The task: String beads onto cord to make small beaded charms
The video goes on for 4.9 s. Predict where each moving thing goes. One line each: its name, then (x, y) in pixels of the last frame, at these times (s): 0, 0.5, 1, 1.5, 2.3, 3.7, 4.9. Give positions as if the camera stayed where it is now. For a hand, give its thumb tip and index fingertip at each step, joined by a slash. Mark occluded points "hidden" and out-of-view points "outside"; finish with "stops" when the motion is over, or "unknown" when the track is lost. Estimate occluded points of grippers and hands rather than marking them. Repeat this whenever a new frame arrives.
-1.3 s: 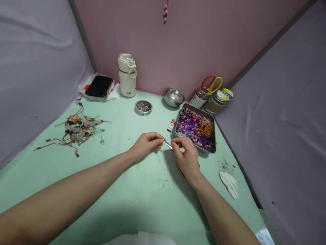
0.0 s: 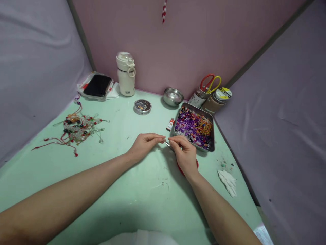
thin cord with small beads: (166, 141) (162, 140) (165, 144) (164, 145) (164, 145) (163, 146) (159, 150)
left hand: (163, 138)/(165, 139) (160, 135)/(157, 139) (162, 136)/(159, 137) (165, 141)/(164, 139) (165, 142)/(163, 142) (165, 142)/(164, 144) (162, 128)/(161, 130)
right hand: (171, 140)/(168, 142) (173, 140)/(174, 143) (172, 139)/(173, 143) (168, 142)/(169, 140) (167, 143)/(167, 143) (164, 144)/(168, 143) (162, 149)/(161, 149)

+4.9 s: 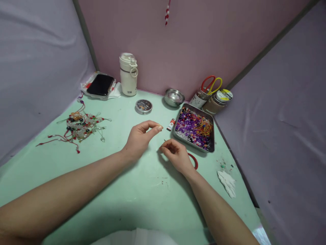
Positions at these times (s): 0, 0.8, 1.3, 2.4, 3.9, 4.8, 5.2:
thin cord with small beads: (159, 148) (159, 146) (167, 143) (166, 147) (160, 152) (157, 154) (158, 159)
left hand: (162, 127)/(161, 129) (161, 125)/(160, 127) (171, 140)/(170, 142) (172, 145)/(171, 146) (168, 143)/(167, 146) (166, 143)/(166, 144) (169, 146)/(168, 148)
right hand: (162, 148)/(161, 148) (161, 147)/(159, 146) (167, 144)/(166, 144) (169, 142)/(168, 144) (182, 130)/(181, 133) (174, 138)/(173, 136) (174, 138)/(175, 135)

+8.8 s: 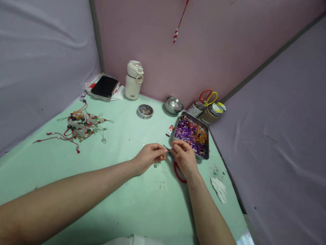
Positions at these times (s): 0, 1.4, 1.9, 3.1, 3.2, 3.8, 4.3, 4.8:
left hand: (169, 150)/(167, 153) (170, 150)/(167, 153) (170, 150)/(167, 152) (166, 144)/(164, 146) stops
right hand: (174, 145)/(174, 142) (181, 137)/(180, 138) (183, 137)/(181, 138) (175, 145)/(176, 143) stops

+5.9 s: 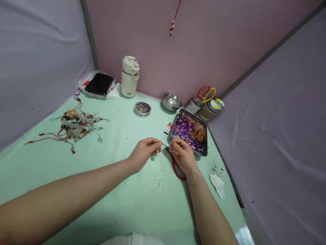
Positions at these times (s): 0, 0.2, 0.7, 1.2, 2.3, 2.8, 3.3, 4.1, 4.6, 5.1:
thin cord with small beads: (153, 157) (153, 156) (154, 156) (154, 157) (164, 150) (164, 151) (159, 156) (159, 156) (158, 156) (155, 156)
tiny bead: (171, 142) (171, 142) (169, 143) (165, 144) (167, 147) (168, 146) (195, 133) hidden hidden hidden
left hand: (163, 143)/(162, 144) (164, 143)/(162, 145) (164, 145)/(163, 147) (165, 146)/(164, 148) (167, 150)/(168, 151) (166, 149)/(167, 151) (166, 148)/(166, 151) (167, 147)/(166, 151) (167, 147)/(166, 150) (165, 145)/(164, 149)
right hand: (173, 143)/(173, 141) (173, 143)/(173, 141) (171, 144)/(171, 142) (168, 145)/(165, 143) (169, 146)/(168, 149) (169, 146)/(167, 148) (195, 133)/(194, 132) (179, 136)/(177, 139) (181, 136)/(179, 137) (173, 140)/(172, 138)

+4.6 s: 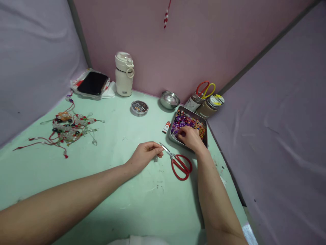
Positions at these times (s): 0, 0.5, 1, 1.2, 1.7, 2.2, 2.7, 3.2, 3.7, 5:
thin cord with small beads: (156, 158) (153, 158) (152, 158) (151, 157) (151, 157) (151, 157) (151, 158) (151, 157) (153, 151) (156, 147)
tiny bead: hidden (170, 137) (166, 139) (166, 140) (166, 140) (165, 140) (164, 141) hidden hidden hidden
left hand: (165, 148)/(164, 151) (162, 146)/(162, 149) (161, 144)/(160, 148) (160, 144)/(160, 147) (160, 143)/(160, 147) (160, 144)/(160, 147) (161, 144)/(160, 148) (161, 144)/(160, 147) (158, 140)/(158, 143) (158, 142)/(159, 144)
right hand: (180, 135)/(178, 136) (171, 140)/(170, 138) (168, 141)/(167, 139) (167, 141)/(168, 140) (167, 142)/(169, 139) (166, 143)/(168, 140) (166, 142)/(166, 140) (172, 139)/(170, 136) (161, 143)/(162, 142) (168, 147)/(163, 147)

